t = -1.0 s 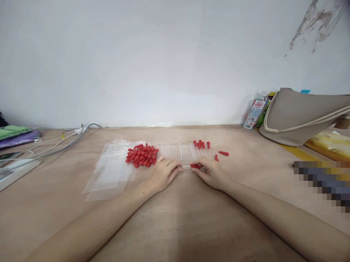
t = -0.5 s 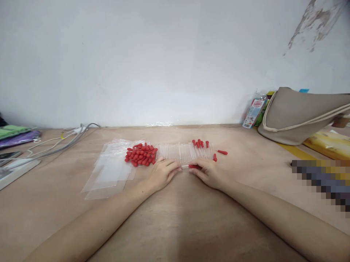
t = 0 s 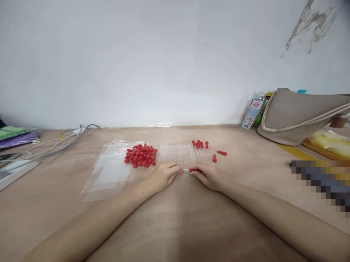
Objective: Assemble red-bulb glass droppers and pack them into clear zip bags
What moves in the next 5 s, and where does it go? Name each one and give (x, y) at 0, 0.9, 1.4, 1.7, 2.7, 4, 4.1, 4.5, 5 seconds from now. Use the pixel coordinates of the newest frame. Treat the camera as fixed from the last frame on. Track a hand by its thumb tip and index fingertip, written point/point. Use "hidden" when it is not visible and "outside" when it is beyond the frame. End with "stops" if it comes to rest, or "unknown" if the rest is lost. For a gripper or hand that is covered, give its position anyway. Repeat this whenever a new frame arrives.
red rubber bulb: (194, 170) (192, 170) (196, 168) (194, 171) (208, 137) hidden hidden hidden hidden
clear glass dropper tube: (183, 170) (183, 169) (183, 170) (183, 171) (208, 149) hidden hidden hidden hidden
red rubber bulb: (222, 153) (222, 153) (222, 153) (222, 153) (222, 153) (221, 137) (214, 135) (193, 165) (192, 166)
clear glass dropper tube: hidden hidden hidden hidden hidden hidden (183, 142) (178, 165) (182, 168)
left hand: (179, 171)/(182, 173) (181, 172)/(181, 172) (180, 171)/(182, 171) (181, 174)/(184, 173) (181, 173)/(184, 169) (182, 144)/(177, 147) (181, 145)/(179, 147) (174, 168)/(178, 166) (177, 169)/(181, 169)
right hand: (193, 172)/(190, 173) (191, 172)/(191, 172) (192, 171)/(190, 172) (190, 174)/(189, 174) (204, 138)/(204, 137) (212, 139)/(214, 140) (207, 136)/(208, 135) (192, 169)/(189, 167) (192, 170)/(188, 168)

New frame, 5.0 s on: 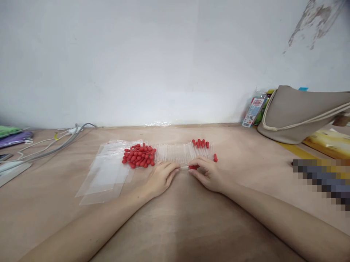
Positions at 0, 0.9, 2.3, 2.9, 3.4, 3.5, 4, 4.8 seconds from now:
red rubber bulb: (193, 167) (194, 171) (214, 136) (208, 141) stops
clear glass dropper tube: (182, 168) (182, 170) (212, 147) (209, 152) hidden hidden hidden hidden
red rubber bulb: (215, 158) (215, 158) (215, 158) (215, 158) (216, 155) (216, 155) (217, 146) (194, 162)
left hand: (177, 170)/(181, 169) (171, 172)/(183, 170) (179, 170)/(180, 170) (177, 168)/(179, 164) (193, 147)/(186, 147) (193, 147)/(187, 146) (193, 148)/(188, 147) (174, 167)/(179, 164)
right hand: (192, 171)/(189, 169) (192, 173)/(189, 173) (209, 129)/(209, 133) (210, 138)/(212, 140) (211, 158)/(223, 163) (212, 159)/(224, 163) (218, 150)/(222, 151) (194, 165)/(189, 162)

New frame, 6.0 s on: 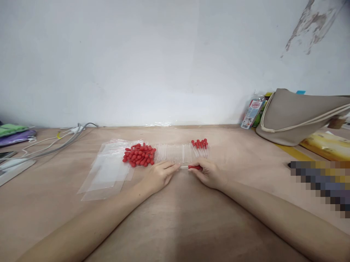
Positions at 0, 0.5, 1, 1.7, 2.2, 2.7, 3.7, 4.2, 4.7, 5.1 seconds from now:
red rubber bulb: (195, 167) (193, 168) (192, 170) (193, 172) (193, 172) (189, 174) (193, 173) (195, 157) (220, 141) (215, 146)
clear glass dropper tube: (182, 167) (182, 168) (181, 170) (183, 172) (182, 172) (180, 174) (181, 173) (184, 167) (218, 153) (216, 156)
left hand: (175, 171)/(182, 167) (175, 172)/(182, 168) (176, 173)/(183, 170) (178, 175)/(185, 172) (178, 176)/(182, 172) (177, 173)/(176, 178) (178, 175)/(179, 176) (181, 175)/(185, 167) (182, 177)/(186, 169) (181, 177)/(185, 170)
right hand: (191, 169)/(191, 169) (191, 171)/(190, 171) (189, 174)/(189, 174) (188, 175)/(184, 174) (190, 176)/(186, 173) (191, 177)/(184, 172) (187, 176)/(185, 174) (189, 163)/(189, 155) (216, 141)/(217, 141) (221, 141)/(221, 138)

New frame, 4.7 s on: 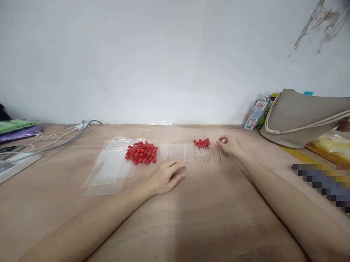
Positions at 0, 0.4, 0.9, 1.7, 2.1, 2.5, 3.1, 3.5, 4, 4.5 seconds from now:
red rubber bulb: hidden hidden hidden hidden (154, 138) (173, 162) (177, 164) (177, 169) (177, 173) (178, 173)
clear glass dropper tube: hidden hidden hidden (195, 162) (193, 163) (192, 164) (188, 165) (187, 170) (187, 173) (186, 172)
left hand: (183, 176)/(188, 168) (182, 175)/(186, 169) (183, 175)/(187, 169) (159, 146)/(156, 147) (158, 140)/(157, 140) (173, 160)/(173, 160) (179, 166)/(181, 163) (181, 170)/(184, 171) (182, 174)/(183, 176) (182, 175)/(184, 172)
right hand: (218, 141)/(219, 141) (223, 141)/(223, 138) (256, 168)/(255, 163) (199, 165)/(193, 163) (198, 167)/(193, 166) (196, 168)/(191, 166) (194, 169)/(188, 166) (194, 172)/(186, 170) (192, 175)/(187, 174) (190, 175)/(187, 176)

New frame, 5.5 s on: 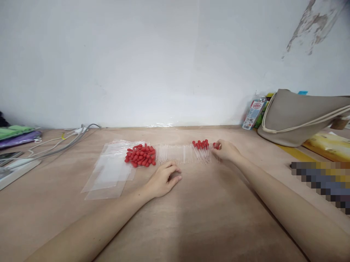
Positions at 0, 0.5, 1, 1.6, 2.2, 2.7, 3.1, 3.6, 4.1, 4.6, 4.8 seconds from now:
red rubber bulb: hidden hidden hidden (150, 150) (181, 176) (178, 169) (180, 171) (180, 175) (180, 178) (184, 170) (194, 162)
clear glass dropper tube: hidden hidden hidden (205, 154) (193, 167) (192, 169) (190, 172) (190, 175) (189, 177) (193, 170) (211, 148)
left hand: (180, 176)/(183, 174) (180, 176)/(183, 175) (157, 154)/(154, 153) (153, 150)/(151, 154) (183, 180)/(183, 173) (180, 171)/(181, 170) (182, 173)/(185, 173) (183, 177)/(185, 178) (184, 180)/(185, 180) (182, 175)/(183, 167) (181, 176)/(183, 165)
right hand: (213, 149)/(216, 148) (213, 152)/(215, 156) (213, 144)/(219, 151) (207, 160)/(203, 152) (200, 170)/(195, 169) (198, 172)/(194, 171) (196, 174)/(192, 176) (195, 175)/(191, 176) (193, 177)/(192, 181) (196, 169)/(195, 171) (209, 149)/(208, 153)

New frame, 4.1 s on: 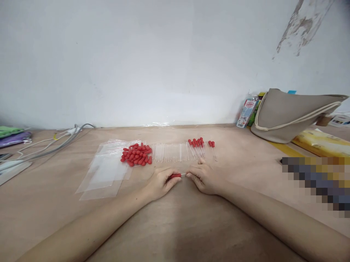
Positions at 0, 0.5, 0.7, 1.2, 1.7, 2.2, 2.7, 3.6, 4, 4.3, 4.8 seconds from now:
red rubber bulb: (176, 175) (180, 168) (189, 160) (210, 143) (210, 144) hidden hidden hidden hidden hidden hidden
clear glass dropper tube: (185, 175) (188, 167) (206, 146) hidden hidden hidden hidden hidden hidden hidden hidden
red rubber bulb: hidden hidden hidden hidden hidden hidden hidden (146, 158) (167, 160) (175, 173) (175, 168)
clear glass dropper tube: hidden hidden hidden hidden hidden hidden hidden (192, 163) (193, 164) (193, 165) (187, 170)
left hand: (180, 178)/(181, 177) (178, 173)/(179, 164) (177, 174)/(179, 163) (177, 176)/(181, 170) (178, 176)/(181, 173) (178, 176)/(181, 174) (178, 176)/(181, 170) (152, 162)/(148, 162) (163, 163)/(165, 163) (176, 178)/(178, 170) (177, 169)/(178, 169)
right hand: (189, 174)/(188, 178) (192, 166)/(191, 169) (204, 147)/(203, 151) (209, 146)/(208, 145) (207, 149)/(209, 154) (207, 151)/(207, 151) (206, 147)/(207, 150) (199, 168)/(193, 164) (200, 167)/(197, 168) (199, 168)/(197, 168) (194, 173)/(189, 173)

